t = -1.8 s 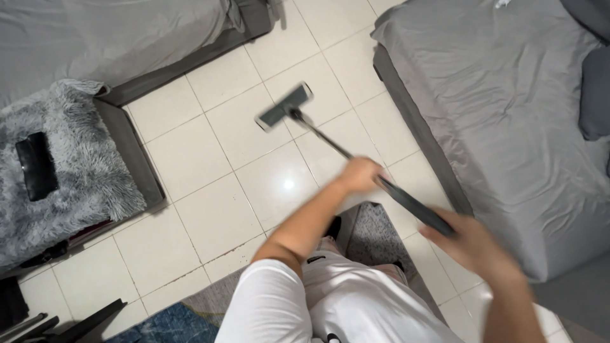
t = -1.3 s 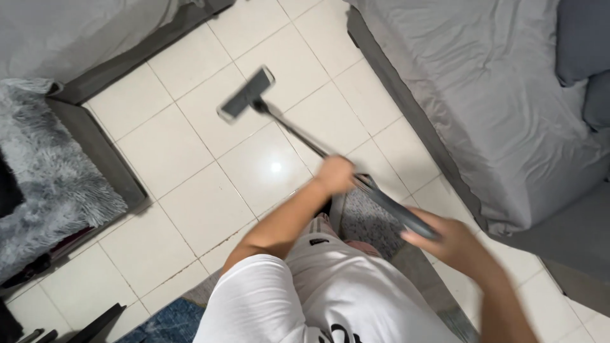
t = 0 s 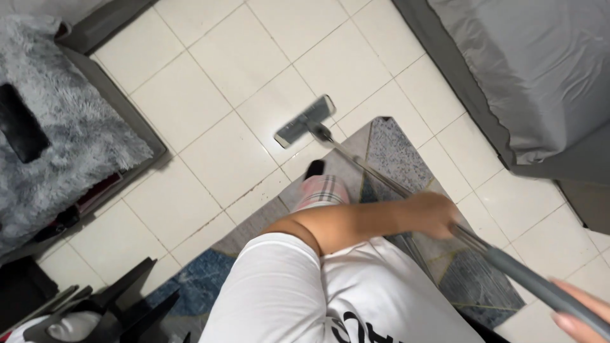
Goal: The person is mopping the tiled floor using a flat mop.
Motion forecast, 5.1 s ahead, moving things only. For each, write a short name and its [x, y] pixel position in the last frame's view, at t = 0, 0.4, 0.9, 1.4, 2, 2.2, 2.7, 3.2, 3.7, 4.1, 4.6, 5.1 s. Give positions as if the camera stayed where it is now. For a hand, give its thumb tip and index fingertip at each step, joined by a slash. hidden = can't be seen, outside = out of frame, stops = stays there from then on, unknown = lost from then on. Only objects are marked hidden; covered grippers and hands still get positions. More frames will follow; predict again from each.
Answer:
gray flat mop with long handle: [410, 197] [371, 184] [279, 151] [286, 191] [151, 124] [209, 161] [127, 111] [199, 171] [140, 131] [96, 96] [226, 239] [208, 296]
left hand: [454, 234]/[444, 228] [406, 214]/[403, 208] [310, 175]/[308, 172] [309, 212]/[311, 211] [204, 143]/[206, 141] [246, 181]/[251, 177] [181, 127]/[180, 122] [234, 197]/[249, 195] [188, 153]/[194, 147] [157, 115]/[145, 105] [240, 267]/[238, 261] [227, 318]/[225, 312]
right hand: [554, 314]/[554, 282] [500, 291]/[497, 257] [340, 233]/[346, 207] [395, 274]/[403, 246] [188, 194]/[198, 166] [266, 246]/[283, 217] [150, 176]/[162, 155] [242, 255]/[264, 224] [161, 198]/[183, 174] [122, 163]/[136, 148] outside/[310, 319] outside

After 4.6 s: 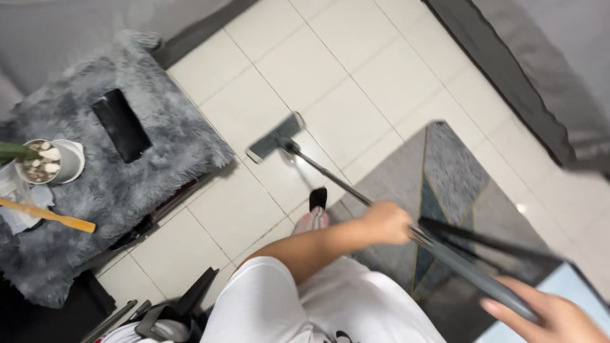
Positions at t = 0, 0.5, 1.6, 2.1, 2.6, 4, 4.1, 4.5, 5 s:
gray flat mop with long handle: [381, 212] [385, 261] [401, 290] [323, 198] [195, 81] [260, 159] [253, 153] [199, 95] [277, 164]
left hand: [407, 234]/[400, 231] [405, 283]/[398, 279] [417, 320]/[414, 317] [337, 215]/[337, 214] [237, 113]/[229, 106] [281, 181]/[282, 181] [283, 183]/[269, 181] [233, 118]/[237, 119] [303, 192]/[307, 191]
right hand: [487, 305]/[490, 280] outside outside [390, 293]/[406, 279] [214, 134]/[234, 131] [304, 242]/[323, 219] [292, 243]/[313, 221] [215, 149]/[231, 139] [322, 249]/[341, 237]

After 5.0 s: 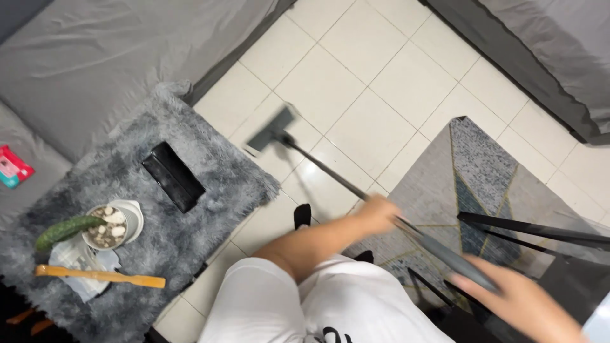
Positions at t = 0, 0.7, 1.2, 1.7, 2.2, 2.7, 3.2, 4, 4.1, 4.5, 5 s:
gray flat mop with long handle: [367, 198] [334, 155] [352, 164] [403, 192] [319, 92] [388, 166] [433, 221] [326, 80] [334, 88] [431, 208] [406, 179]
left hand: [393, 220]/[398, 219] [358, 175]/[362, 176] [372, 182]/[373, 182] [425, 213]/[423, 214] [348, 141]/[354, 128] [442, 219]/[438, 211] [503, 283]/[494, 271] [352, 128]/[355, 121] [360, 138]/[364, 133] [495, 274]/[497, 266] [443, 230]/[440, 224]
right hand: [455, 281]/[459, 263] [391, 224]/[400, 214] [420, 241]/[421, 216] [496, 289]/[500, 265] [346, 147]/[354, 134] [462, 244]/[465, 221] [544, 328]/[546, 300] [353, 138]/[361, 124] [364, 150]/[372, 135] [521, 318]/[518, 273] [461, 262]/[463, 237]

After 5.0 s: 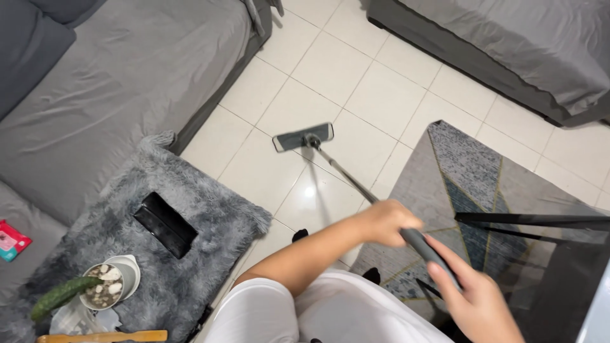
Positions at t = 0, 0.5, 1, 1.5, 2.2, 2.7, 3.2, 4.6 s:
gray flat mop with long handle: [369, 195] [304, 123] [339, 186] [298, 87] [350, 67] [343, 51] [392, 82] [330, 52]
left hand: [411, 239]/[406, 233] [332, 166]/[336, 152] [393, 246]/[394, 238] [325, 125]/[329, 121] [393, 108]/[396, 102] [387, 96]/[382, 90] [447, 123]/[452, 118] [365, 93]/[362, 94]
right hand: [430, 268]/[430, 242] [329, 175]/[335, 158] [384, 256]/[395, 229] [318, 135]/[323, 116] [393, 109]/[396, 94] [382, 92]/[384, 77] [452, 122]/[455, 106] [367, 102]/[370, 83]

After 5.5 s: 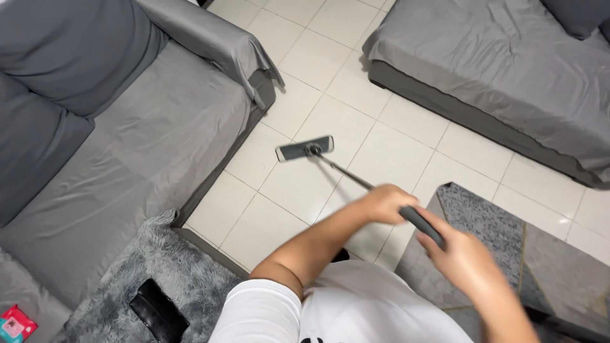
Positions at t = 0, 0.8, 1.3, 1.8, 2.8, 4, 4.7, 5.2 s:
gray flat mop with long handle: [367, 186] [423, 201] [352, 122] [322, 86] [336, 95] [386, 129] [375, 136] [337, 84]
left hand: [411, 217]/[414, 212] [479, 243]/[493, 240] [387, 153]/[391, 152] [344, 123]/[345, 121] [364, 130]/[362, 128] [427, 185]/[428, 179] [413, 185]/[410, 184] [365, 126]/[363, 125]
right hand: [416, 239]/[419, 210] [504, 276]/[513, 247] [383, 166]/[394, 147] [340, 132]/[348, 113] [356, 136]/[363, 119] [417, 182]/[428, 159] [401, 193]/[412, 173] [352, 127]/[362, 110]

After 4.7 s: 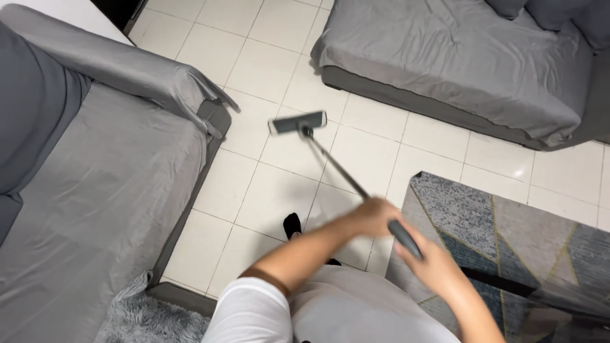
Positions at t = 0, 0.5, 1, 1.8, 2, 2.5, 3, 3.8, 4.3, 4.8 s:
gray flat mop with long handle: [353, 183] [300, 128] [300, 134] [278, 48] [307, 37] [265, 22] outside outside outside outside
left hand: [401, 228]/[397, 226] [338, 167]/[335, 165] [339, 160]/[332, 157] [312, 71]/[308, 71] [347, 60]/[339, 62] [297, 46]/[296, 42] [313, 3]/[307, 10] outside outside outside
right hand: [394, 249]/[399, 221] [327, 178]/[333, 155] [338, 176]/[349, 157] [317, 59]/[317, 47] [358, 32]/[356, 24] [313, 29]/[309, 19] outside outside outside outside

